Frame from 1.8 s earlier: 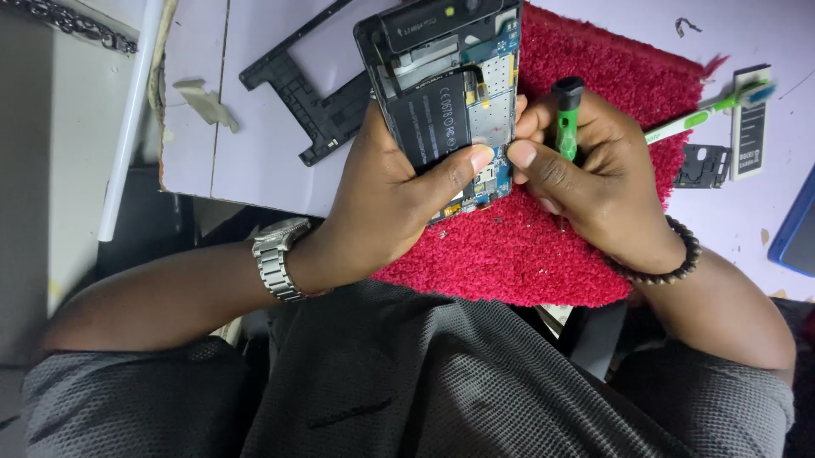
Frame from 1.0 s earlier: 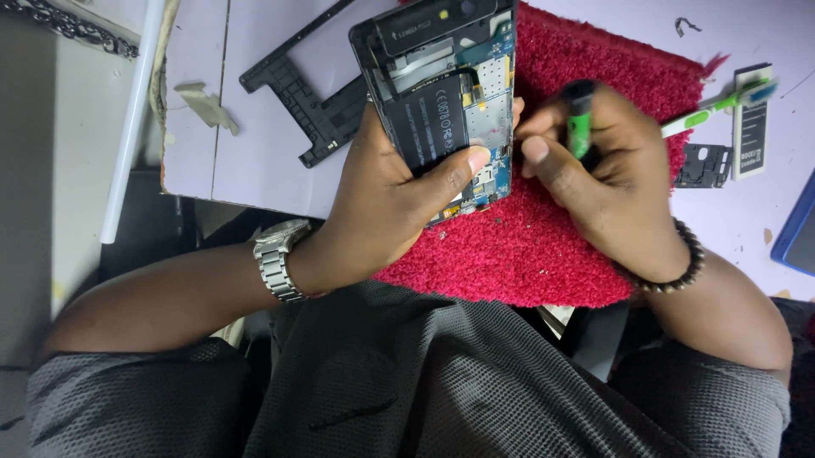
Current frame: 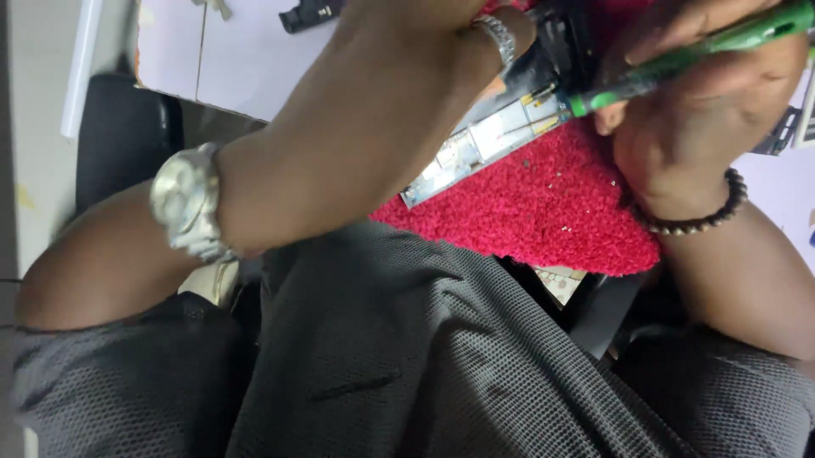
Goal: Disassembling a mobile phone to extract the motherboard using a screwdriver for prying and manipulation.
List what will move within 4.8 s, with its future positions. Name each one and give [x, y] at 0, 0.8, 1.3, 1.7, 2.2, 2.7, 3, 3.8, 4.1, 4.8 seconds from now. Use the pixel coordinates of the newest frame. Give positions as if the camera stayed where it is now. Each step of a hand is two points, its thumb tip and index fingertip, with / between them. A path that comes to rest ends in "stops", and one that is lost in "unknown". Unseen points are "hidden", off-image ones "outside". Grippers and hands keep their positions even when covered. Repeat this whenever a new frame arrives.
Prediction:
opened smartphone with exposed motherboard: [490, 112] [471, 94] stops
green screwdriver with black cap: [649, 76] [568, 199] [546, 216] [535, 218] [535, 215] [530, 215] [526, 220] [504, 228] [525, 218] [623, 157]
left hand: [483, 69]/[496, 44] [460, 195]/[458, 187] [456, 179]/[464, 171] [450, 180]/[464, 172] [452, 183]/[460, 174] [444, 180]/[463, 173] [442, 180]/[464, 174] [460, 199]/[461, 175] [457, 198]/[461, 168] [452, 187]/[464, 168]
right hand: [728, 77]/[651, 55] [523, 190]/[504, 157] [500, 165]/[487, 156] [494, 168]/[482, 160] [490, 175]/[483, 157] [490, 174]/[481, 161] [492, 171]/[478, 163] [484, 176]/[476, 164] [493, 171]/[481, 160] [542, 171]/[546, 135]

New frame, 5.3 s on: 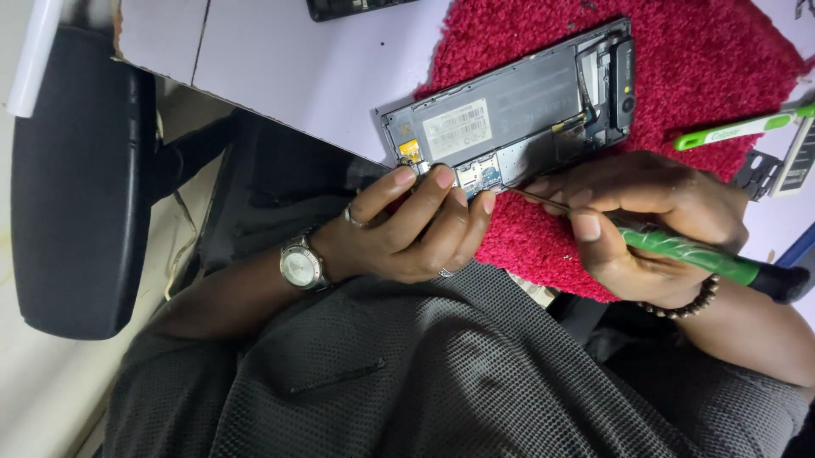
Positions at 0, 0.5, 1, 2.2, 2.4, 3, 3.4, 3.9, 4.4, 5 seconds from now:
opened smartphone with exposed motherboard: [508, 108] [507, 109] [505, 108] [506, 110] [508, 110] [506, 111] [506, 112] [505, 111] [507, 111] [519, 124]
green screwdriver with black cap: [656, 242] [648, 248] [645, 260] [642, 253] [657, 255] [596, 221] [570, 248] [661, 194] [625, 229] [694, 179]
left hand: [470, 204]/[489, 195] [465, 207]/[488, 196] [479, 201]/[487, 195] [477, 209]/[489, 202] [477, 218]/[478, 208] [479, 210]/[469, 210] [471, 213]/[470, 210] [475, 208]/[467, 210] [463, 214]/[469, 217] [446, 257]/[427, 135]
right hand: [567, 208]/[567, 212] [565, 214]/[572, 212] [572, 222]/[574, 220] [567, 219]/[576, 211] [588, 221]/[584, 209] [544, 241]/[533, 217] [517, 238]/[529, 237] [607, 210]/[596, 195] [550, 254]/[555, 234] [657, 213]/[634, 179]

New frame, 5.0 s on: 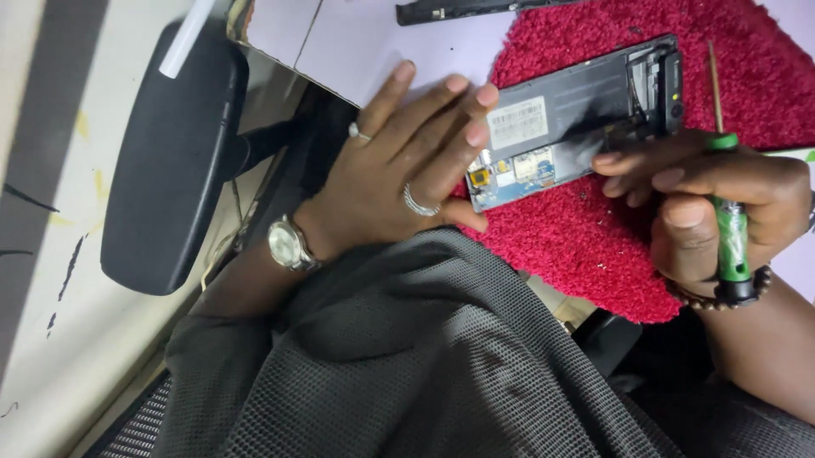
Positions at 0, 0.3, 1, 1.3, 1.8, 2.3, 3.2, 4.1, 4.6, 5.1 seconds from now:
opened smartphone with exposed motherboard: [567, 121] [594, 123] [596, 119] [594, 119] [594, 118] [591, 119] [593, 120] [596, 116] [600, 115] [604, 110]
green screwdriver with black cap: [726, 181] [777, 176] [696, 219] [678, 228] [670, 234] [665, 230] [666, 225] [663, 225] [728, 200] [723, 137]
left hand: [487, 240]/[485, 125] [548, 242]/[521, 178] [524, 240]/[519, 198] [523, 234]/[514, 200] [528, 235]/[512, 201] [515, 212]/[509, 200] [497, 237]/[504, 203] [505, 254]/[510, 195] stops
right hand: [689, 207]/[669, 183] [749, 206]/[731, 169] [662, 233]/[626, 189] [639, 242]/[616, 202] [619, 247]/[606, 204] [617, 243]/[602, 204] [615, 233]/[598, 198] [614, 234]/[601, 199] [721, 206]/[693, 173] [690, 137]/[695, 82]

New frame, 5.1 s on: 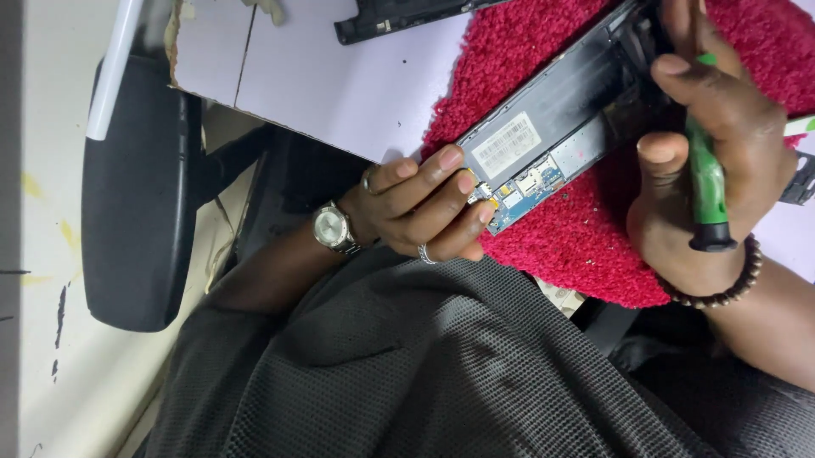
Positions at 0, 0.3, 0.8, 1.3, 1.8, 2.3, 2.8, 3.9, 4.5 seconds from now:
opened smartphone with exposed motherboard: [573, 112] [572, 113] [568, 113] [568, 113] [569, 115] [566, 113] [570, 107] [575, 136] [629, 136]
green screwdriver with black cap: [704, 140] [695, 145] [587, 263] [564, 253] [635, 214] [598, 235] [601, 239] [765, 112] outside
left hand: [479, 262]/[486, 211] [492, 272]/[488, 207] [476, 264]/[482, 210] [476, 263]/[481, 211] [473, 261]/[481, 208] [470, 257]/[476, 210] [476, 256]/[480, 214] [474, 286]/[482, 221] [525, 247]/[472, 163]
right hand: [666, 146]/[672, 74] [652, 142]/[665, 78] [523, 264]/[539, 276] [517, 238]/[530, 262] [582, 265]/[583, 242] [558, 280]/[552, 259] [559, 288]/[556, 267] [723, 75]/[750, 48] [726, 170]/outside

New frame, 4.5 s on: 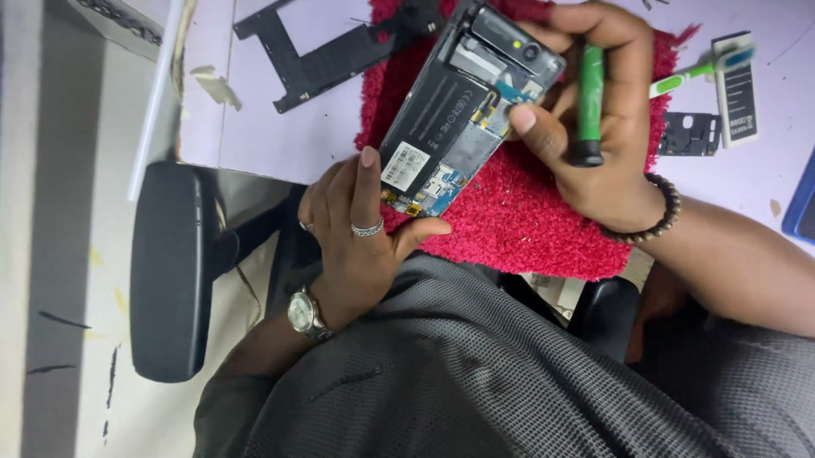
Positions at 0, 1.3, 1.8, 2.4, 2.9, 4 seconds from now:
opened smartphone with exposed motherboard: [461, 112] [483, 162] stops
green screwdriver with black cap: [591, 83] [547, 205] [536, 197] [516, 203] [505, 209] [512, 210]
left hand: [454, 227]/[368, 159] [433, 159]/[439, 115] [438, 158]/[441, 113] [444, 161]/[443, 117] [440, 156]/[437, 116] [444, 158]/[433, 119]
right hand: [518, 111]/[564, 25] [490, 169]/[494, 151] [494, 170]/[486, 153] [469, 166]/[486, 156] [464, 172]/[483, 160] [467, 180]/[464, 163]

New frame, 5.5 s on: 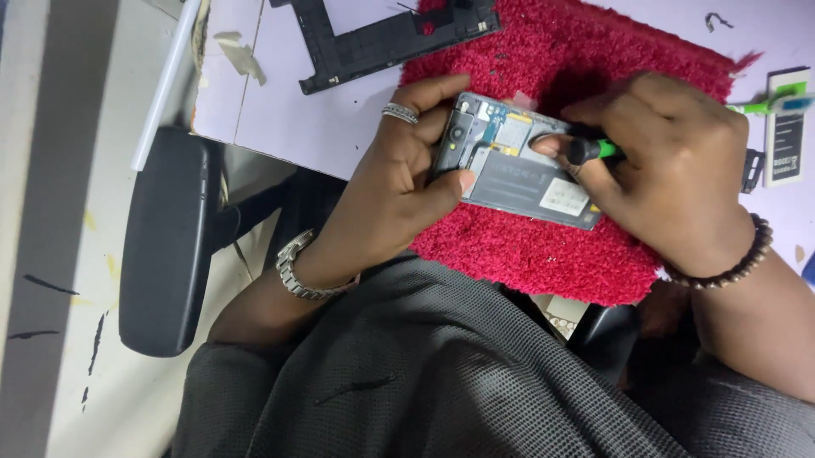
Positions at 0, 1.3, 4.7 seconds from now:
opened smartphone with exposed motherboard: [525, 160] [546, 180] [497, 165]
green screwdriver with black cap: [609, 149] [666, 160] hidden
left hand: [476, 179]/[467, 83] [489, 192]/[491, 93] [487, 93]/[490, 114]
right hand: [551, 134]/[574, 118] [585, 182]/[574, 156] unknown

